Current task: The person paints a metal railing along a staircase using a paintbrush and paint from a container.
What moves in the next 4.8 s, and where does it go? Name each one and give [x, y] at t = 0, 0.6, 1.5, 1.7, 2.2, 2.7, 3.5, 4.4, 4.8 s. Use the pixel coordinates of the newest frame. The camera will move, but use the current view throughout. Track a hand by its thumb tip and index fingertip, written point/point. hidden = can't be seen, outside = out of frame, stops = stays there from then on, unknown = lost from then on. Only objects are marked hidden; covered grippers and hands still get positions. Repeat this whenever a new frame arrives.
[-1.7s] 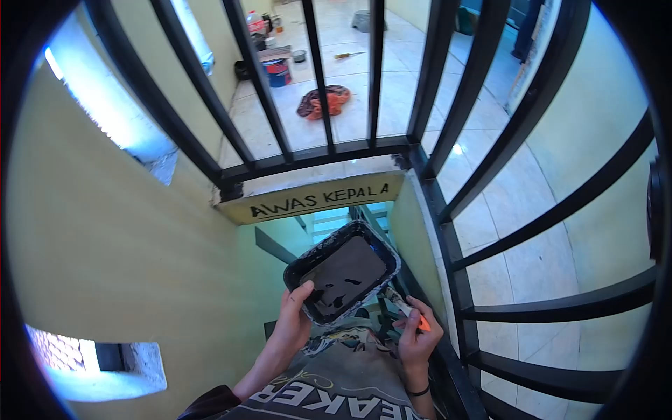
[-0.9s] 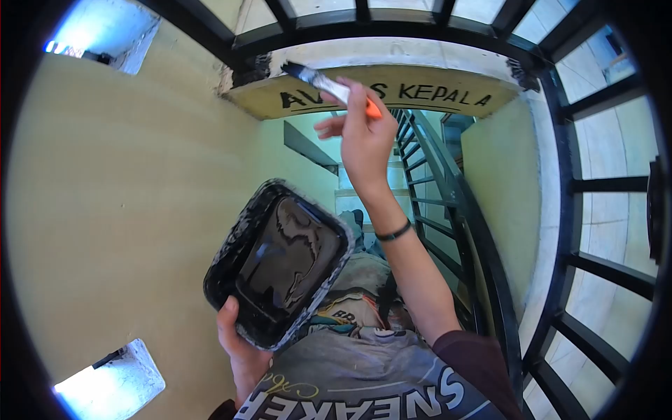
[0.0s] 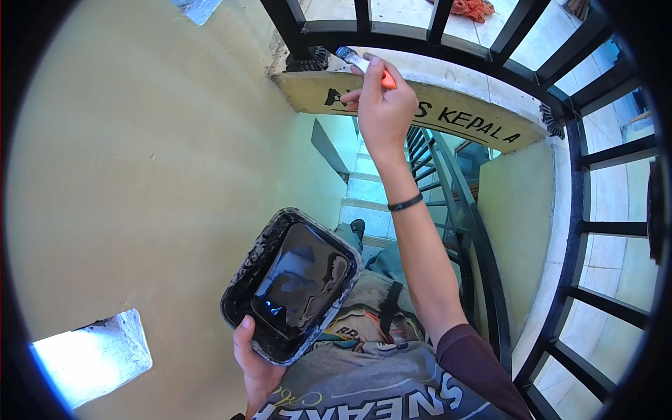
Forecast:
black rectangular paint container: [292, 286] [284, 290] [461, 283] [487, 290] [501, 289] [519, 273] [519, 332] [463, 397] [459, 408]
paintbrush with orange-tipped handle: [361, 64] [307, 86] [552, 327] [555, 349] [579, 364] [585, 359] outside outside outside
left hand: [242, 318]/[264, 282] [238, 323]/[262, 290] [405, 321]/[414, 268] [446, 320]/[447, 270] [468, 311]/[465, 274] [493, 281]/[482, 245] [518, 315]/[512, 290] [486, 386]/[486, 367] [481, 392]/[476, 378]
right hand: [368, 65]/[357, 69] [308, 96]/[311, 84] [558, 353]/[555, 328] [558, 374]/[558, 347] [571, 402]/[579, 369] [578, 404]/[585, 369] unknown

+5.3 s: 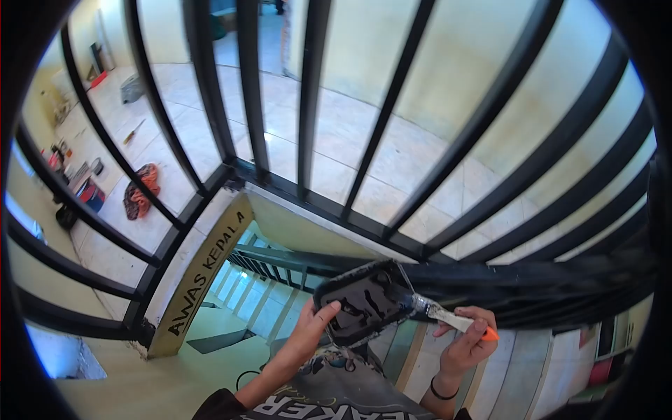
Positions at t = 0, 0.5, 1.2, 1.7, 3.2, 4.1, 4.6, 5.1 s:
black rectangular paint container: [364, 303] [331, 290] [333, 279] [384, 318] [457, 365] [450, 361] [439, 356] [432, 359]
paintbrush with orange-tipped handle: [443, 316] [414, 301] [398, 296] [467, 328] [516, 379] [504, 389] [493, 390] [491, 390]
left hand: [336, 304]/[340, 293] [301, 297]/[308, 285] [314, 299]/[307, 283] [363, 316]/[366, 315] [452, 366]/[443, 347] [445, 367]/[442, 347] [433, 364]/[428, 345] [426, 369]/[422, 346]
right hand: [482, 318]/[462, 312] [446, 293]/[421, 291] [444, 294]/[418, 300] [477, 325]/[469, 319] [521, 383]/[517, 380] [503, 387]/[507, 385] [492, 387]/[497, 386] [489, 387]/[496, 386]

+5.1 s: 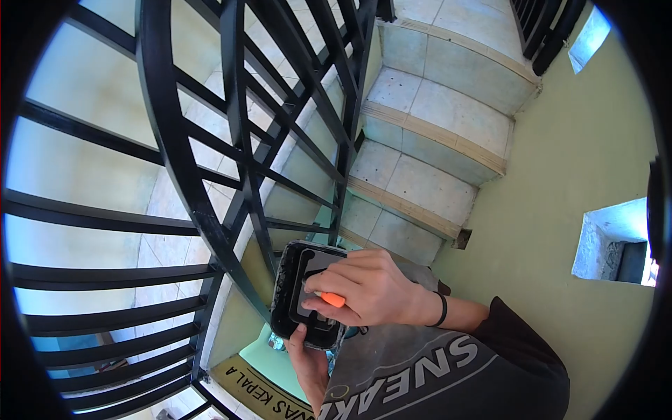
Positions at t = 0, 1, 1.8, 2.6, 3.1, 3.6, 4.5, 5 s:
black rectangular paint container: [309, 296] [305, 294] [297, 314] [306, 299] [326, 274] [350, 263] [389, 248] [392, 230]
paintbrush with orange-tipped handle: [323, 296] [314, 277] [301, 297] [292, 276] [352, 243] [424, 228] [434, 204] [433, 208]
left hand: [301, 327]/[292, 304] [292, 325]/[285, 301] [288, 340]/[285, 320] [301, 325]/[296, 310] [310, 297]/[304, 277] [333, 283]/[327, 260] [377, 260]/[362, 247] [380, 241]/[374, 226]
right hand: [311, 306]/[317, 289] [320, 278]/[318, 267] [307, 291]/[307, 281] [295, 265]/[304, 255] [359, 242]/[353, 237] [460, 235]/[442, 229] [470, 192]/[452, 203] [468, 198]/[453, 207]

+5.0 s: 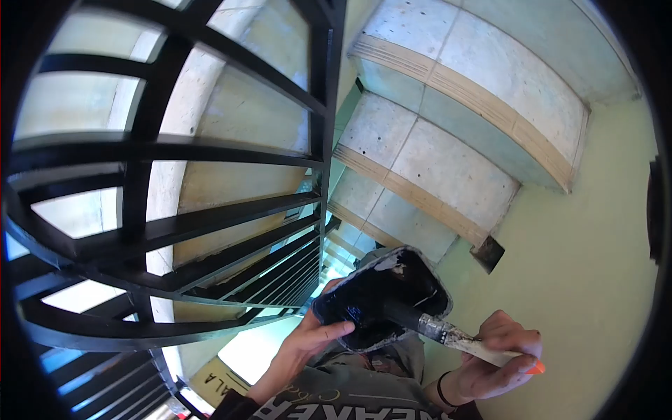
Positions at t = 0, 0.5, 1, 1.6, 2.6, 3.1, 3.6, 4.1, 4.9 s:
black rectangular paint container: [381, 300] [362, 301] [357, 328] [356, 301] [282, 338] [274, 334] [280, 338] [276, 328] [277, 325]
paintbrush with orange-tipped handle: [460, 340] [456, 366] [421, 375] [391, 348] [272, 394] [267, 364] [275, 369] [272, 376] [301, 378]
left hand: [355, 330]/[354, 280] [334, 328]/[336, 279] [334, 346]/[336, 297] [331, 316]/[340, 278] [267, 347]/[271, 326] [266, 345]/[265, 321] [271, 350]/[270, 326] [268, 342]/[268, 318] [266, 341]/[266, 320]
right hand: [533, 364]/[499, 346] [530, 409]/[502, 375] outside/[463, 387] [455, 402]/[429, 361] [272, 419]/[286, 399] [263, 361]/[265, 362] [271, 366]/[275, 366] [270, 375]/[272, 374] [307, 383]/[304, 378]

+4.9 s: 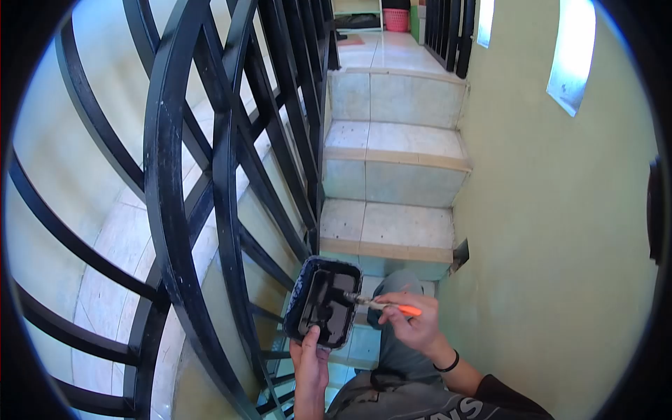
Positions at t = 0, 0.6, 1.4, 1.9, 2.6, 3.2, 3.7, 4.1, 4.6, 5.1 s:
black rectangular paint container: [324, 302] [320, 318] [328, 321] [335, 323] [321, 286] [317, 328] [317, 338] [321, 339] stops
paintbrush with orange-tipped handle: [378, 303] [372, 317] [385, 322] [389, 325] [361, 259] [315, 243] [312, 247] [302, 225] [297, 221] [305, 228]
left hand: [316, 328]/[308, 314] [312, 344]/[305, 330] [319, 349]/[314, 335] [326, 351]/[320, 334] [318, 308]/[308, 301] [316, 350]/[304, 341] [316, 361]/[304, 349] [320, 364]/[309, 352] stops
right hand: [388, 305]/[382, 299] [378, 314]/[372, 311] [393, 321]/[387, 317] [400, 323]/[394, 318] [390, 247]/[372, 255] [315, 246]/[314, 237] [316, 255]/[312, 245] [307, 235]/[300, 223] [299, 231]/[296, 217] [307, 237]/[305, 224]

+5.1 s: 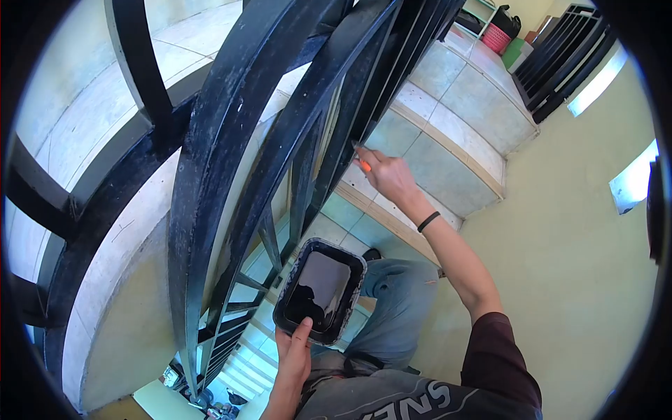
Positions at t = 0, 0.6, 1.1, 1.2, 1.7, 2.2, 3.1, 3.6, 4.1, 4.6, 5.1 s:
paintbrush with orange-tipped handle: [359, 155] [345, 177] [342, 180] [343, 180] [360, 172] [373, 148] [342, 190] stops
right hand: [357, 166]/[362, 151] [348, 194]/[349, 180] [342, 197]/[343, 184] [345, 197]/[346, 185] [358, 189]/[361, 174] [372, 167]/[376, 149] [340, 198]/[343, 187] stops

